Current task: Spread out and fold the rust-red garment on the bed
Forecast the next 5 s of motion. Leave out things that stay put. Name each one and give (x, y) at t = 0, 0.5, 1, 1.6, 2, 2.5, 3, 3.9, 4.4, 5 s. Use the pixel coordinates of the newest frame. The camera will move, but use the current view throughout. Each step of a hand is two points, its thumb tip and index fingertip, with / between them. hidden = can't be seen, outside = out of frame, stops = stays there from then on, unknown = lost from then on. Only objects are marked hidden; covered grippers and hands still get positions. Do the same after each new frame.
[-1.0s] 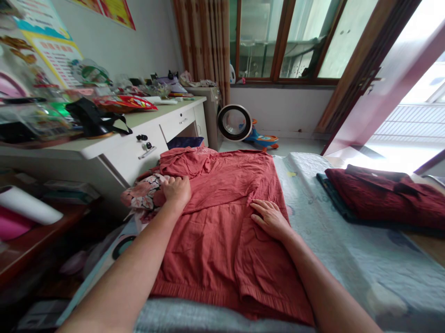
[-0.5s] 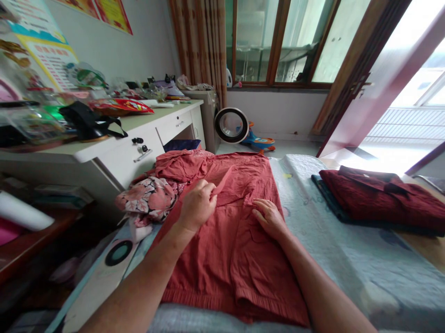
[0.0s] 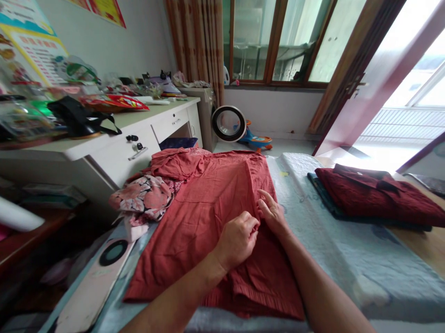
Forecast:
left hand: (254, 232)/(259, 231) (255, 257)/(260, 236) (225, 217)/(223, 211) (227, 212)/(228, 204) (236, 223)/(238, 210) (239, 230)/(242, 211) (243, 244)/(242, 221) (242, 252)/(244, 231) (246, 251)/(249, 237) (242, 230)/(242, 221)
right hand: (259, 201)/(256, 192) (259, 207)/(252, 205) (261, 210)/(253, 204) (267, 206)/(259, 205) (267, 203)/(262, 202) (265, 226)/(262, 212) (275, 236)/(274, 221) (274, 255)/(269, 238) (271, 244)/(267, 227) (268, 233)/(262, 230)

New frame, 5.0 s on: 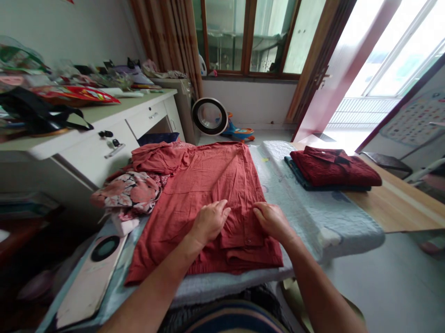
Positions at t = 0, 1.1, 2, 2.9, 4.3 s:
rust-red long-sleeved shirt: (203, 201) (206, 202) (207, 202) (210, 198) (214, 196)
left hand: (230, 209)/(230, 203) (232, 194)/(227, 183) (217, 183)/(217, 177) (225, 183)/(226, 177) (237, 175)/(236, 171)
right hand: (252, 208)/(248, 208) (242, 180)/(244, 184) (237, 178)/(236, 171) (237, 177)/(234, 173) (250, 171)/(242, 166)

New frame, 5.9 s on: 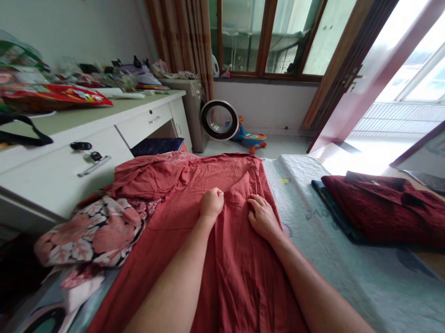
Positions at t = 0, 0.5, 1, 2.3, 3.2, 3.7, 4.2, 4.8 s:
left hand: (220, 194)/(223, 197) (235, 195)/(233, 189) (224, 192)/(228, 187) (251, 212)/(244, 194) (250, 212)/(243, 193) stops
right hand: (251, 212)/(246, 201) (251, 212)/(246, 199) (250, 211)/(247, 198) (258, 185)/(255, 184) (258, 186)/(262, 184) (261, 185)/(262, 186) (249, 188)/(247, 180) (253, 184)/(255, 176)

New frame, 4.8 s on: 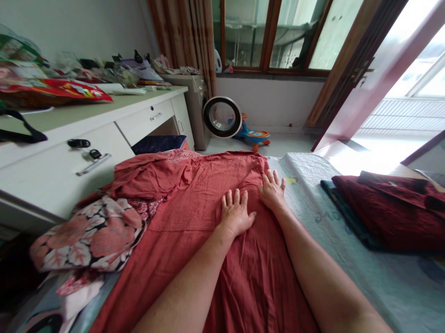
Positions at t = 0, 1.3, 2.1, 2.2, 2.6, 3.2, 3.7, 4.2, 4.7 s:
left hand: (255, 213)/(245, 192) (256, 212)/(249, 191) (242, 201)/(240, 191) (244, 202)/(240, 191) (245, 202)/(240, 191) (244, 202)/(247, 190) (247, 204)/(245, 192) stops
right hand: (258, 184)/(261, 175) (250, 189)/(252, 180) (250, 189)/(252, 180) (251, 189)/(251, 180) (248, 191)/(244, 182) (248, 190)/(249, 180) (251, 188)/(250, 177) (252, 191)/(244, 181) (250, 189)/(248, 180)

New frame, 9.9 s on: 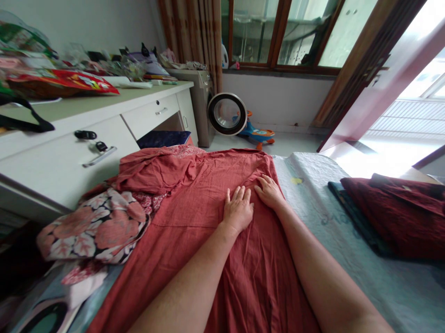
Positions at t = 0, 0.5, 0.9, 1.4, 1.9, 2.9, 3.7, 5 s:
right hand: (256, 186)/(255, 178) (255, 186)/(256, 178) (256, 184)/(257, 178) (256, 184)/(257, 178) (258, 176)/(257, 175) (257, 175)/(255, 167) (264, 166)/(259, 162) (264, 165)/(258, 163)

